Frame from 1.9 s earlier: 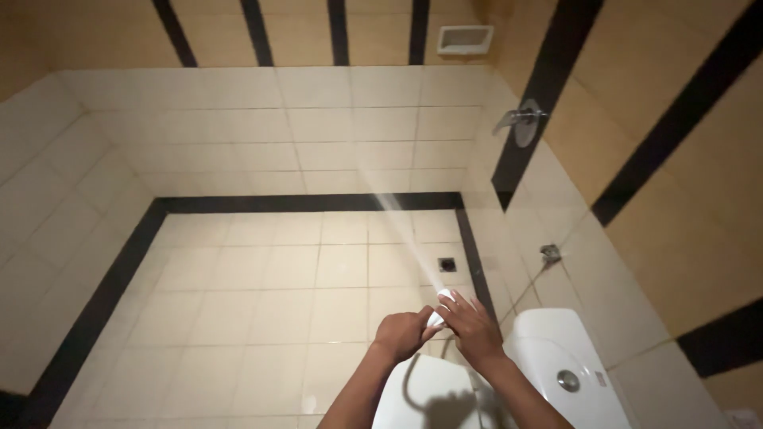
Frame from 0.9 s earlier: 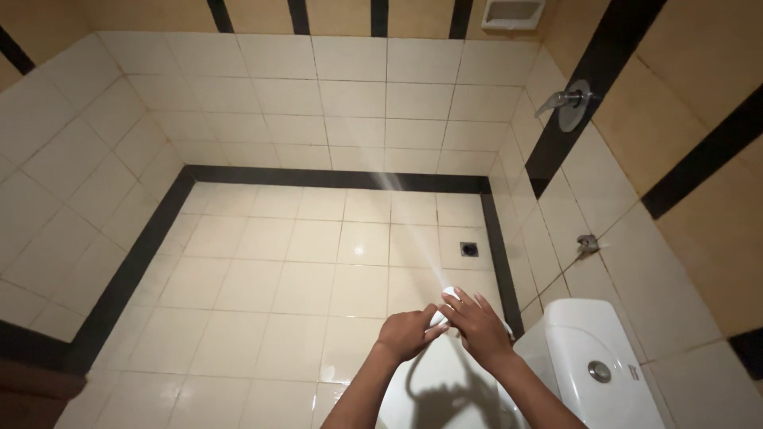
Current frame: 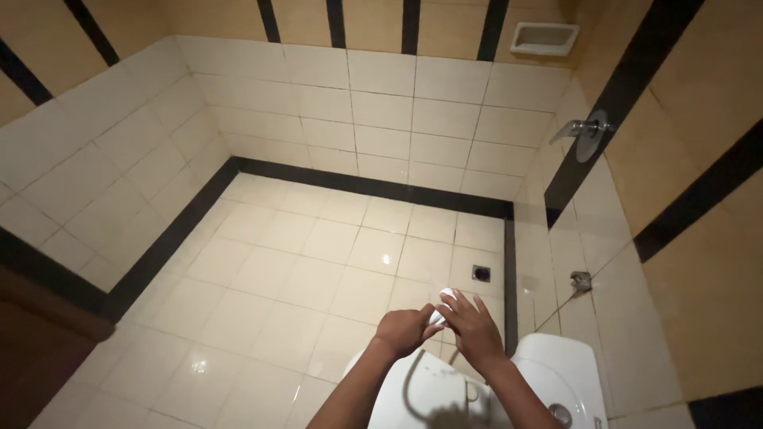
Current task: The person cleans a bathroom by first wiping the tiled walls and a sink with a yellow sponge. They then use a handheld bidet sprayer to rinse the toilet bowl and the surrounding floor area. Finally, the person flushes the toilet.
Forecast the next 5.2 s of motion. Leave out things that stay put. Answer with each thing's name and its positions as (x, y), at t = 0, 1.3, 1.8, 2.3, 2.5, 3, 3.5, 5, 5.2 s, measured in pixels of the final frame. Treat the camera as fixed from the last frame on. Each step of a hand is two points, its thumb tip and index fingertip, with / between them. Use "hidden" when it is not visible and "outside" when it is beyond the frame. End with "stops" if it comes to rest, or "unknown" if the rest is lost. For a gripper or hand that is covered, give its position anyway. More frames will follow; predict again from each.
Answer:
white handheld bidet sprayer: (441, 307) (475, 286) (422, 324) (407, 347) (409, 345) (416, 340) (417, 340) (393, 318) (398, 318)
left hand: (441, 326)/(430, 313) (484, 311)/(476, 293) (413, 343)/(427, 311) (382, 347)/(391, 334) (385, 349)/(394, 335) (401, 349)/(409, 336) (404, 356)/(419, 332) (379, 324)/(391, 308) (384, 325)/(395, 309)
right hand: (451, 322)/(439, 305) (482, 294)/(468, 287) (422, 329)/(423, 326) (402, 360)/(400, 345) (404, 361)/(402, 348) (417, 359)/(414, 336) (418, 361)/(420, 339) (395, 335)/(399, 318) (398, 334)/(402, 316)

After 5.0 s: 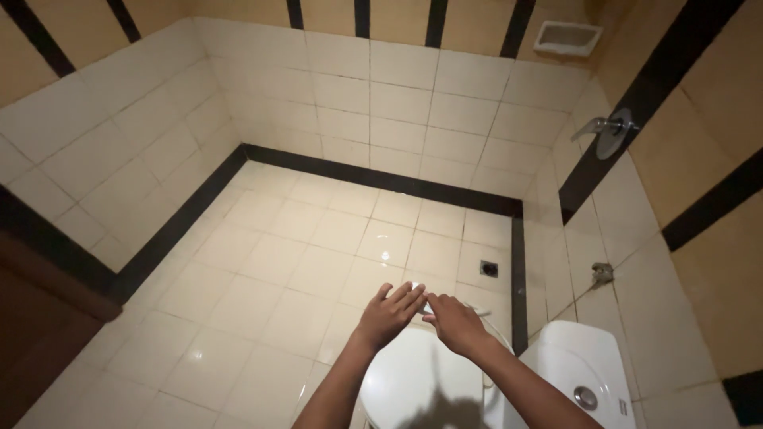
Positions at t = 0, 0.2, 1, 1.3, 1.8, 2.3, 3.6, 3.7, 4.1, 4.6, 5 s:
white handheld bidet sprayer: (423, 302) (428, 301) (424, 297) (418, 292) (397, 287) (354, 294) (369, 298) (365, 298) (379, 296) (393, 290) (384, 290)
left hand: (410, 307)/(422, 292) (414, 308)/(426, 292) (412, 305)/(422, 290) (405, 300)/(416, 283) (384, 296)/(395, 280) (342, 303)/(348, 286) (355, 306)/(365, 288) (354, 307)/(362, 290) (367, 305)/(375, 288) (380, 298)/(389, 281) (370, 299)/(379, 281)
right hand: (425, 318)/(429, 302) (429, 317)/(432, 300) (426, 313)/(429, 296) (422, 308)/(424, 291) (401, 304)/(403, 287) (358, 309)/(360, 292) (375, 315)/(377, 298) (373, 317)/(375, 299) (383, 313)/(385, 294) (397, 307)/(399, 286) (387, 307)/(389, 289)

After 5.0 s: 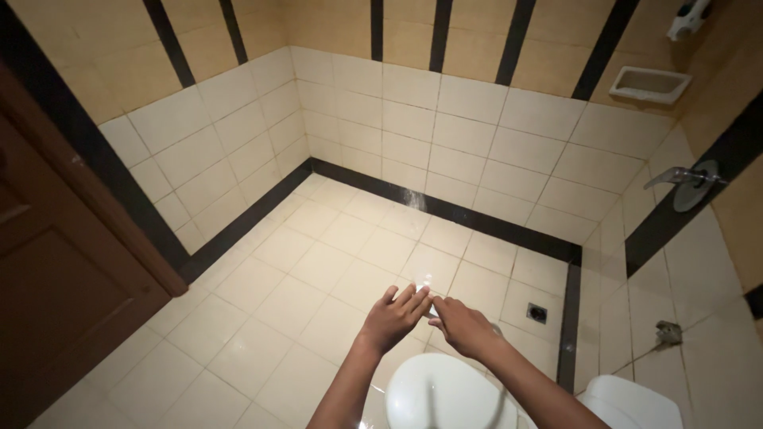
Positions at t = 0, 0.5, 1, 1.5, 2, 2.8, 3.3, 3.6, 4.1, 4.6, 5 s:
white handheld bidet sprayer: (429, 304) (402, 311) (373, 333) (378, 328) (431, 308) (552, 359) (546, 379) (545, 381) (554, 373) (576, 344) (588, 336)
left hand: (414, 310)/(426, 294) (390, 318)/(399, 301) (361, 340)/(368, 322) (365, 336)/(373, 319) (416, 314)/(428, 297) (529, 355)/(555, 344) (524, 373)/(550, 365) (522, 374)/(546, 367) (532, 368)/(559, 360) (553, 336)/(581, 331) (565, 329)/(591, 322)
right hand: (430, 321)/(435, 304) (407, 326)/(409, 310) (380, 345)/(381, 330) (386, 342)/(386, 328) (434, 323)/(435, 306) (550, 375)/(557, 359) (544, 398)/(553, 381) (541, 399)/(551, 384) (552, 390)/(560, 375) (573, 356)/(581, 346) (584, 353)/(591, 341)

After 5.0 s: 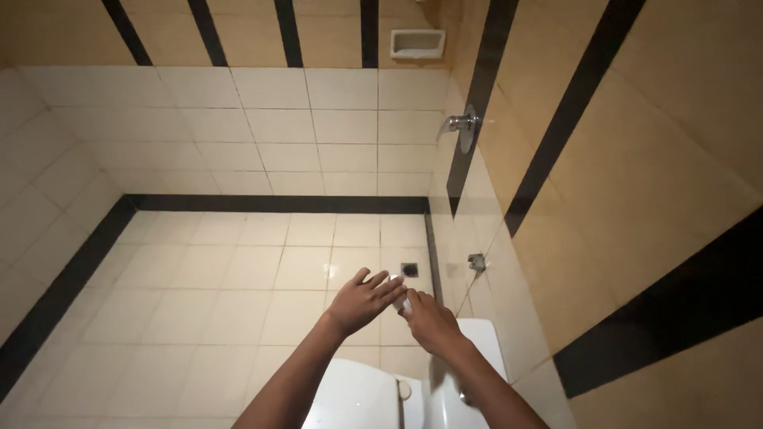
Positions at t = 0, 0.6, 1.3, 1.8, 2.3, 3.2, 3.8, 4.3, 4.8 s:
white handheld bidet sprayer: (403, 297) (413, 275) (438, 268) (438, 268) (394, 262) (314, 275) (302, 283) (285, 285) (238, 308)
left hand: (384, 299)/(401, 284) (395, 276)/(412, 261) (421, 268)/(438, 256) (421, 270)/(440, 257) (377, 265)/(391, 248) (300, 283)/(310, 264) (288, 292)/(296, 272) (272, 297)/(278, 277) (225, 322)/(229, 301)
right hand: (403, 313)/(409, 299) (410, 286)/(417, 271) (440, 283)/(446, 267) (441, 284)/(448, 265) (393, 273)/(400, 262) (319, 291)/(322, 275) (308, 298)/(310, 282) (291, 301)/(294, 286) (247, 326)/(250, 309)

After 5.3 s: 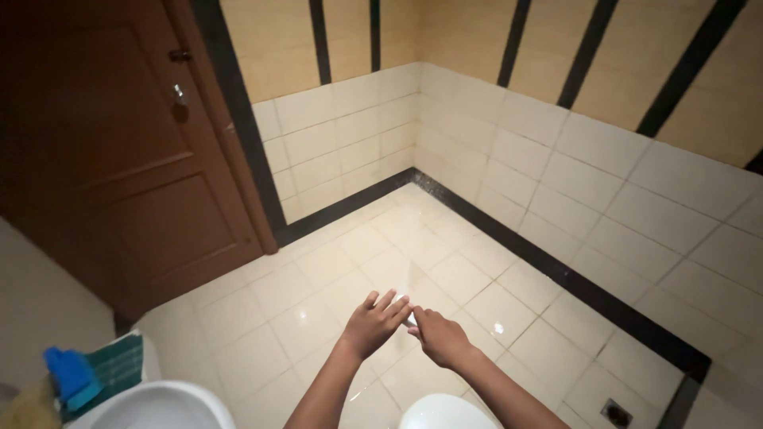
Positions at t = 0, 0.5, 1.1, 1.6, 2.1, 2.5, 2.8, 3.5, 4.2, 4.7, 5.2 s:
white handheld bidet sprayer: (410, 313) (365, 363) (400, 359) (477, 345) (523, 362) (481, 346) (443, 338) (382, 349) (376, 348) (367, 345) (362, 350)
left hand: (395, 317)/(405, 304) (352, 371)/(359, 355) (384, 366)/(396, 348) (467, 362)/(464, 329) (501, 369)/(530, 359) (467, 342)/(479, 334) (434, 343)/(442, 329) (374, 357)/(378, 345) (367, 357)/(369, 347) (361, 356)/(362, 345) (358, 360)/(360, 348)
right hand: (411, 329)/(416, 315) (374, 378)/(375, 364) (406, 371)/(407, 358) (478, 361)/(480, 350) (518, 379)/(522, 371) (477, 359)/(485, 340) (442, 353)/(443, 337) (386, 362)/(383, 345) (381, 359)/(375, 344) (376, 357)/(367, 342) (371, 361)/(364, 349)

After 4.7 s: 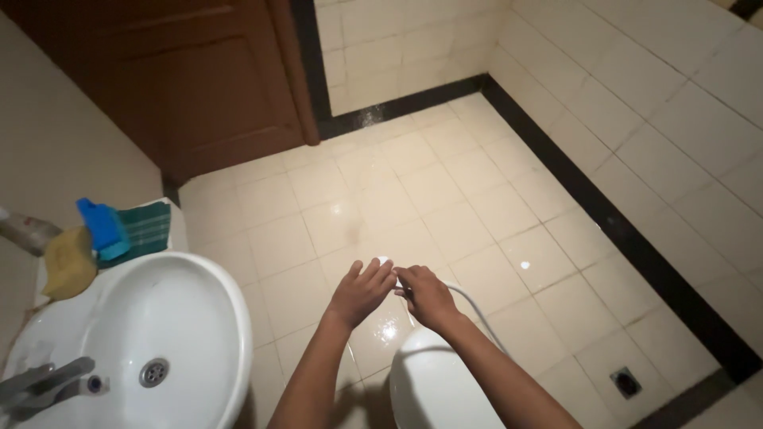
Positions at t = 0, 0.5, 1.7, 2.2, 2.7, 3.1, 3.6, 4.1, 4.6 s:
white handheld bidet sprayer: (393, 275) (387, 279) (467, 272) (484, 279) (502, 278) (522, 287) (533, 291) (535, 292) (515, 282)
left hand: (384, 284)/(388, 273) (380, 288)/(385, 276) (457, 281)/(463, 271) (474, 287)/(481, 277) (488, 286)/(498, 277) (506, 293)/(518, 284) (516, 295)/(526, 288) (517, 293)/(531, 286) (496, 285)/(507, 277)
right hand: (401, 290)/(394, 273) (393, 294)/(389, 279) (467, 290)/(467, 273) (486, 298)/(486, 280) (501, 300)/(502, 282) (520, 308)/(524, 288) (528, 313)/(534, 294) (531, 314)/(536, 294) (509, 304)/(515, 285)

